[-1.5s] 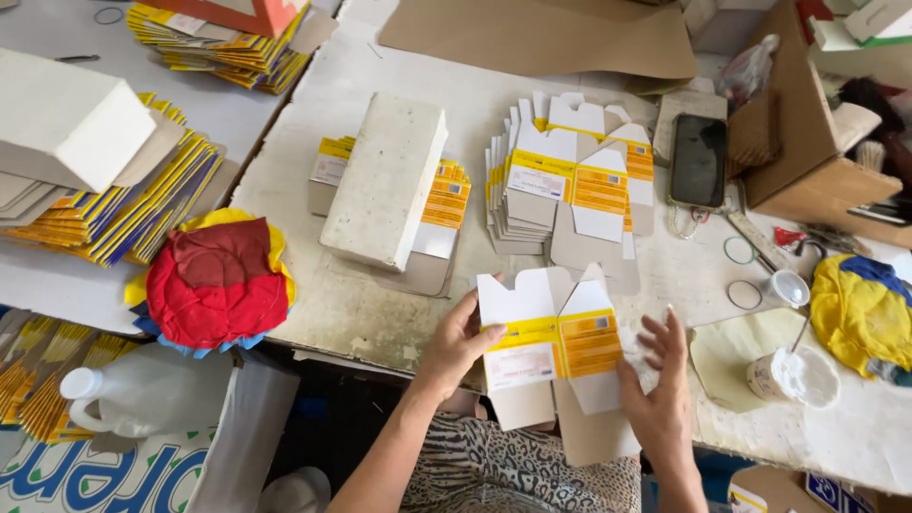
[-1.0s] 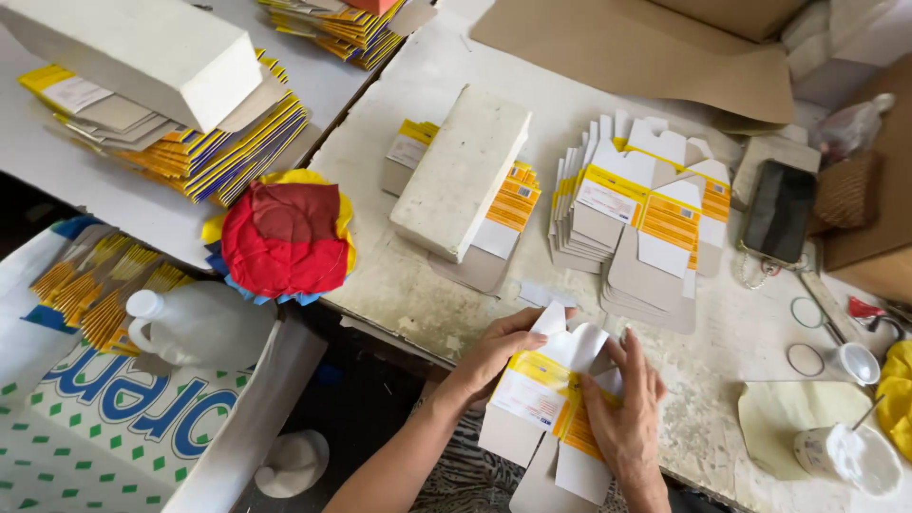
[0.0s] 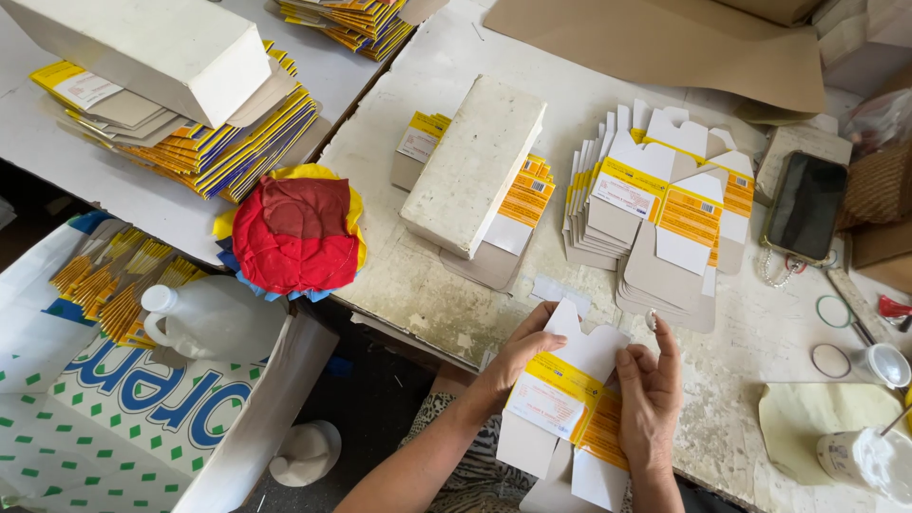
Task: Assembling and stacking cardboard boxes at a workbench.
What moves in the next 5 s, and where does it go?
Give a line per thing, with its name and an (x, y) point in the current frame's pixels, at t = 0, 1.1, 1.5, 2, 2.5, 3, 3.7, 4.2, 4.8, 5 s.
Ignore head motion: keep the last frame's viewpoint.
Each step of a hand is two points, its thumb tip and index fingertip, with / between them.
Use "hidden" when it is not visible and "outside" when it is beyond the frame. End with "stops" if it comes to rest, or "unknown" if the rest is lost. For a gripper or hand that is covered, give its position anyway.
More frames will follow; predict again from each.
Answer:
yellow and white carton: (567, 406) (603, 404) (578, 386) (577, 379) (579, 393) (575, 390) (579, 383) stops
left hand: (561, 342)/(575, 317) (586, 351)/(575, 380) (561, 361)/(567, 334) (569, 368)/(574, 338) (555, 364)/(562, 342) (554, 335)/(570, 338) (557, 354)/(561, 337) (559, 365)/(564, 328) (553, 354)/(562, 336) (552, 350)/(558, 340)
right hand: (623, 359)/(655, 320) (672, 383)/(684, 350) (635, 363)/(639, 330) (638, 358)/(636, 333) (638, 360)/(634, 331) stops

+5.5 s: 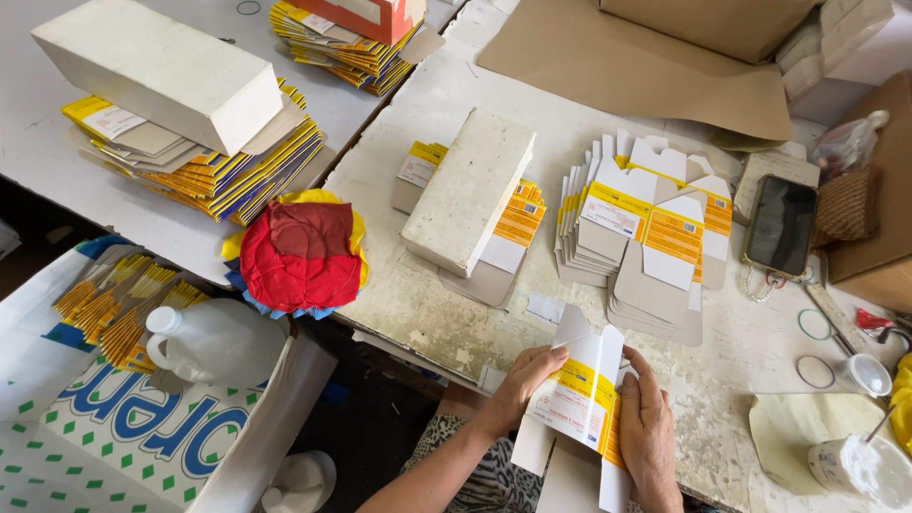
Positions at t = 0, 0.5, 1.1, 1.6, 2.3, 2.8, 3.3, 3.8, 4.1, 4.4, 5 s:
yellow and white carton: (576, 399) (576, 400) (576, 397) (576, 398) (577, 401) (589, 414) (603, 409) (604, 412) (611, 416) (598, 418) (597, 424)
left hand: (557, 361)/(568, 364) (560, 354)/(565, 382) (559, 377)/(562, 349) (561, 378)/(567, 344) (564, 377)/(571, 348) (572, 378)/(578, 368) (564, 373)/(558, 313) (568, 371)/(575, 338) (592, 403)/(582, 352) (583, 414)/(574, 357) (576, 416)/(570, 356)
right hand: (631, 380)/(627, 353) (631, 378)/(627, 351) (632, 378)/(627, 352) (631, 377)/(626, 354) (632, 381)/(627, 357) (643, 387)/(649, 355) (631, 400)/(685, 352) (837, 455)/(851, 418) outside/(878, 491) (907, 499)/(888, 463) (698, 424)/(673, 395)

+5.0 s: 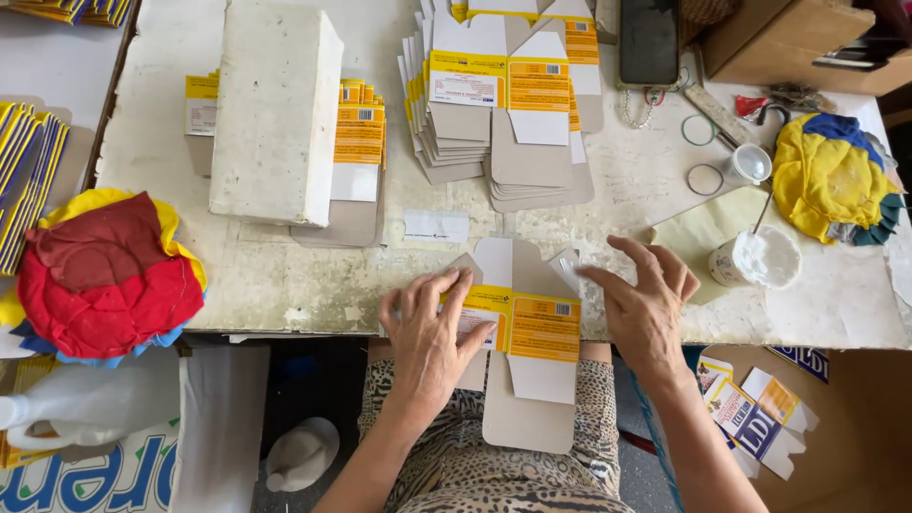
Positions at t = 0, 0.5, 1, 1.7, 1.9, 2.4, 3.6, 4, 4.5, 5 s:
yellow and white carton: (513, 331) (515, 336) (509, 333) (494, 324) (487, 326) (507, 339) (472, 319) (516, 254) (462, 197) (296, 140)
worn white block: (275, 114) (275, 114) (275, 114) (275, 114) (275, 114) (275, 114) (275, 114) (275, 114) (219, 100) (92, 172)
stack of folded yellow cartons: (342, 154) (342, 154) (342, 154) (342, 154) (342, 154) (342, 154) (342, 154) (342, 154) (342, 154) (307, 155)
left hand: (492, 330)/(465, 275) (496, 338)/(462, 282) (495, 339)/(457, 304) (452, 311)/(444, 298) (441, 307)/(443, 293) (456, 321)/(450, 319) (428, 304)/(425, 288) (399, 189)/(307, 116) (274, 151)/(112, 73) (189, 218)/(31, 189)
right hand: (606, 292)/(577, 273) (573, 273)/(560, 254) (519, 279)/(497, 257) (506, 299)/(539, 231) (505, 284)/(546, 230) (585, 284)/(622, 252) (519, 251)/(526, 216) (520, 252)/(537, 184) (490, 179)/(517, 108) (298, 156)/(263, 30)

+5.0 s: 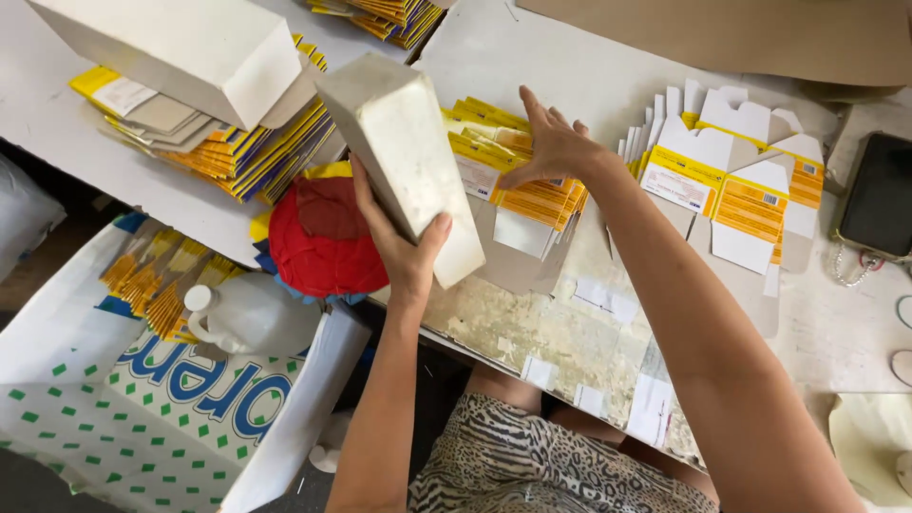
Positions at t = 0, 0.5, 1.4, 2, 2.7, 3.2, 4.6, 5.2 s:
worn white block: (406, 164) (464, 155) (472, 126) (546, 162) stops
stack of folded yellow cartons: (513, 192) (537, 226) (669, 242) (773, 347) (783, 365) (715, 330) (718, 334) (689, 339)
left hand: (448, 217)/(358, 162) (503, 230)/(412, 164) (502, 165)/(423, 96) (887, 354)/outside (843, 400)/(891, 345) (657, 338)/(682, 273) (820, 439)/(839, 364) (792, 449)/(805, 390)
right hand: (507, 191)/(525, 89) (516, 186)/(525, 133) (695, 273)/(806, 192) (725, 370)/(893, 392) (698, 378)/(899, 357) (693, 369)/(718, 325) (679, 347)/(773, 302) (679, 360)/(701, 328)

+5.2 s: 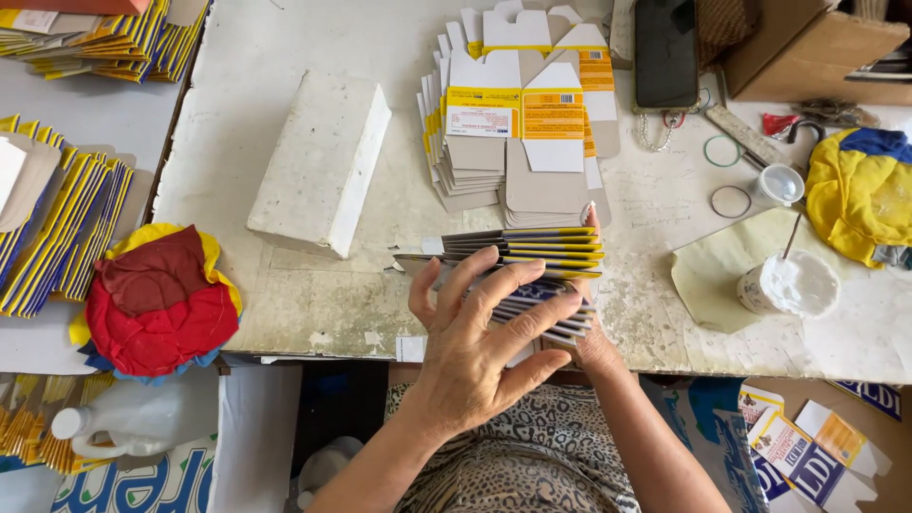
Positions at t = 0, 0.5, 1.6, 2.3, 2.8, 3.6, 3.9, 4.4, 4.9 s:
stack of folded yellow cartons: (520, 278) (513, 282) (525, 289) (510, 248) (496, 272) (387, 284) (341, 143) (201, 93) outside
yellow and white carton: hidden hidden (514, 251) (517, 238) (519, 229) stops
left hand: (573, 361)/(567, 303) (602, 418)/(564, 323) (556, 328)/(588, 290) (536, 223)/(500, 158) (517, 298)/(492, 227) (320, 275)/(308, 241) (186, 222)/(194, 149) (177, 137)/(186, 122) (68, 46)/(98, 28)
right hand: (530, 296)/(540, 259) (531, 287)/(560, 244) (536, 273)/(600, 217) (528, 263)/(589, 143) (549, 214)/(527, 182) (451, 266)/(467, 135) (349, 120)/outside (256, 85)/outside outside

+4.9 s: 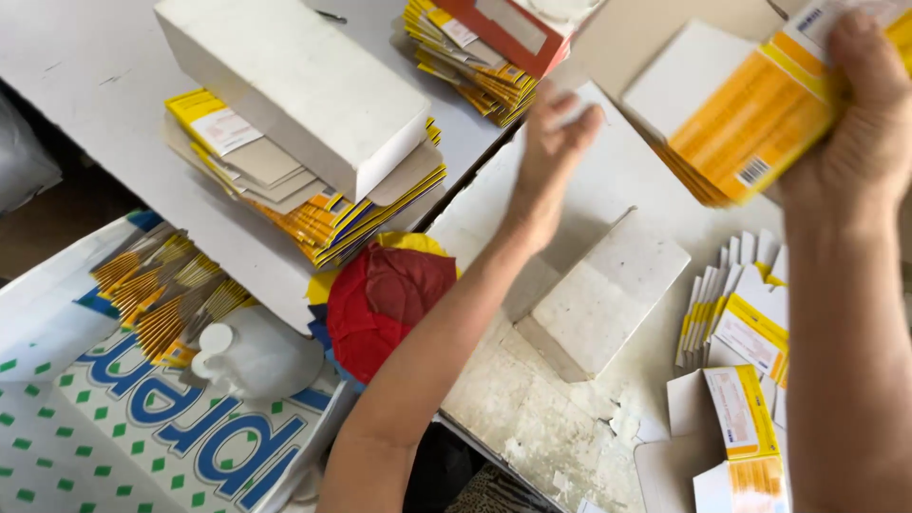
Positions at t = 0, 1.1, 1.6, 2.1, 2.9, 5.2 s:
stack of folded yellow cartons: (762, 100) (483, 22) (475, 40) (466, 40) (455, 56) (480, 41)
yellow and white carton: (724, 445) (724, 445) (724, 445) (724, 445) (724, 445) (694, 450)
orange box with white top: (513, 29) (513, 29) (538, 59) (557, 11) (487, 9) outside
left hand: (588, 120)/(550, 83) (453, 55)/(474, 40) (450, 47)/(466, 34) (447, 50)/(460, 41) (469, 48)/(449, 53) (598, 59)/(569, 9)

